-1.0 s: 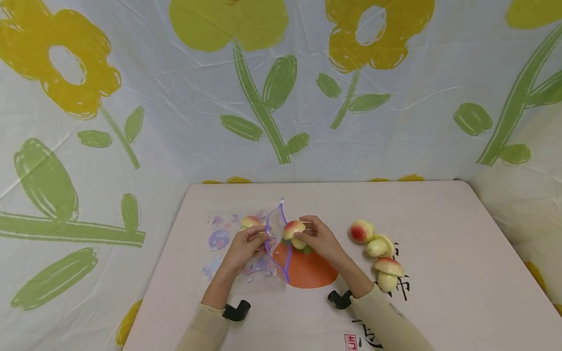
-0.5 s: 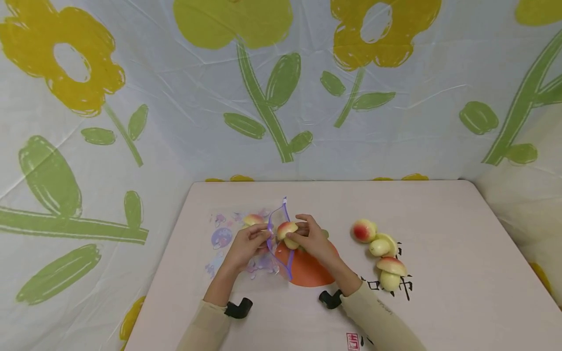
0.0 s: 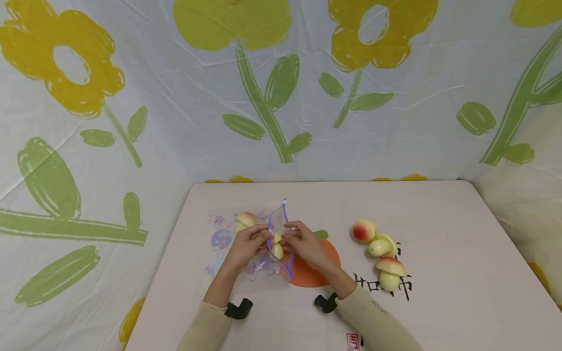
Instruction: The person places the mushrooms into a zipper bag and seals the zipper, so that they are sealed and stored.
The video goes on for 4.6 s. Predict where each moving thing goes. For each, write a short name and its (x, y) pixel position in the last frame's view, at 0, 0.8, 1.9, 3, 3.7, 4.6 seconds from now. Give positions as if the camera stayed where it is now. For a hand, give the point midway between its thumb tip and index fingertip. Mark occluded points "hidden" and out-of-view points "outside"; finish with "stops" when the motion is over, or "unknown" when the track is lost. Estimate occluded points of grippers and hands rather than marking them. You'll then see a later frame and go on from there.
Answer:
red-capped yellow mushroom: (277, 245) (268, 255) stops
right hand: (286, 233) (291, 230) (340, 228) (399, 233) (390, 239) (391, 236)

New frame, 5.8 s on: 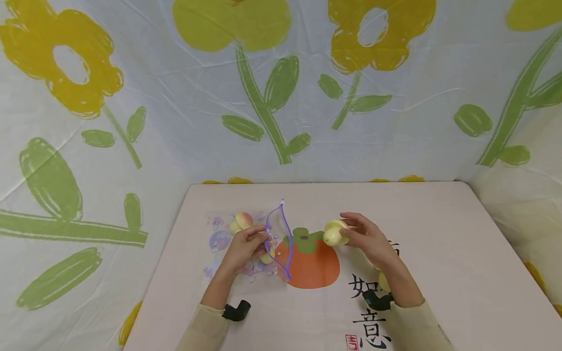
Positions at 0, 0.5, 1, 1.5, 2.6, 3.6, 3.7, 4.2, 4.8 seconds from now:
red-capped yellow mushroom: (335, 233) (323, 233) (308, 236) (288, 236) (271, 250) (263, 257) stops
right hand: (342, 224) (330, 224) (314, 227) (293, 228) (283, 240) (315, 234) (321, 234) (357, 236) (393, 243)

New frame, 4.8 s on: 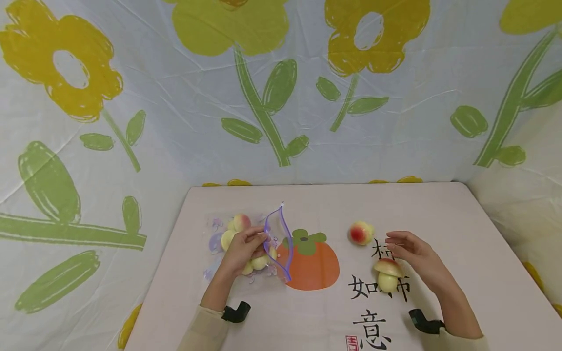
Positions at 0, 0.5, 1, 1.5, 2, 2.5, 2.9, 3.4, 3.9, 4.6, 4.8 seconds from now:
red-capped yellow mushroom: (387, 275) (387, 274) (387, 274) (381, 262) (348, 248) (317, 238) (296, 236) (283, 243) (277, 245) stops
right hand: (391, 243) (391, 260) (389, 265) (386, 254) (354, 241) (322, 232) (300, 230) (290, 233) (288, 236) (294, 235) (303, 233)

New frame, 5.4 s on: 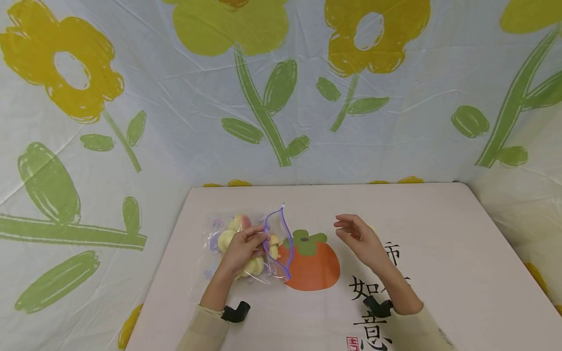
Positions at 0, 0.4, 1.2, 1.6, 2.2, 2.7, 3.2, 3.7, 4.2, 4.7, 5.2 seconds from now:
red-capped yellow mushroom: (362, 233) (362, 233) (362, 233) (362, 232) (308, 223) (308, 223) (308, 223) (314, 214) (310, 220) (298, 226) (284, 231)
right hand: (339, 226) (367, 220) (371, 230) (369, 230) (370, 229) (355, 226) (327, 221) (313, 212) (310, 218) (299, 224) (285, 230)

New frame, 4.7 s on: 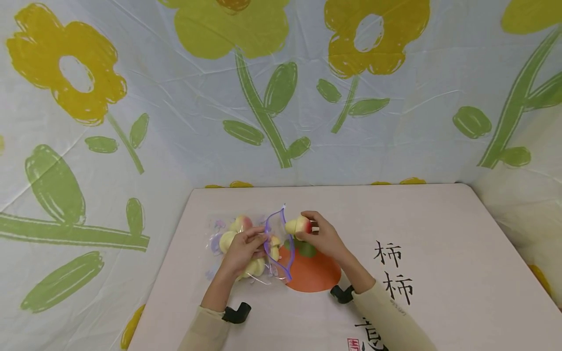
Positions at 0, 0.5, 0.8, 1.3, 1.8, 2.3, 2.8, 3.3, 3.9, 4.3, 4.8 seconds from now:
red-capped yellow mushroom: (299, 227) (284, 232) (281, 236) (276, 238) (267, 235) stops
left hand: (268, 235) (268, 235) (270, 235) (269, 235) (269, 236) (267, 234) (267, 211) (279, 197) (285, 207) stops
right hand: (300, 225) (286, 231) (286, 232) (288, 234) (295, 232) (300, 231) (303, 227) (303, 223) (300, 215) (290, 209) (289, 211)

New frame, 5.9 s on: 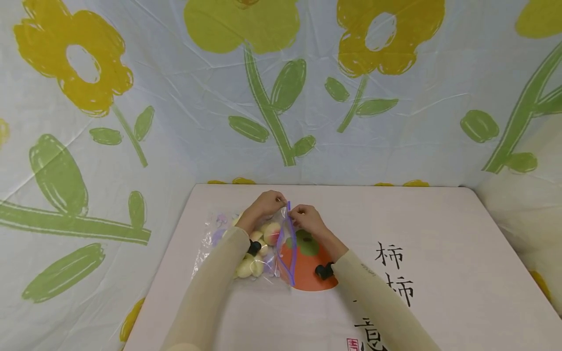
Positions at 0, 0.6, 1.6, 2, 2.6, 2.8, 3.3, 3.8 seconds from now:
right hand: (291, 216) (291, 224) (291, 242) (292, 247) (292, 256) (292, 258) (292, 261) (292, 270)

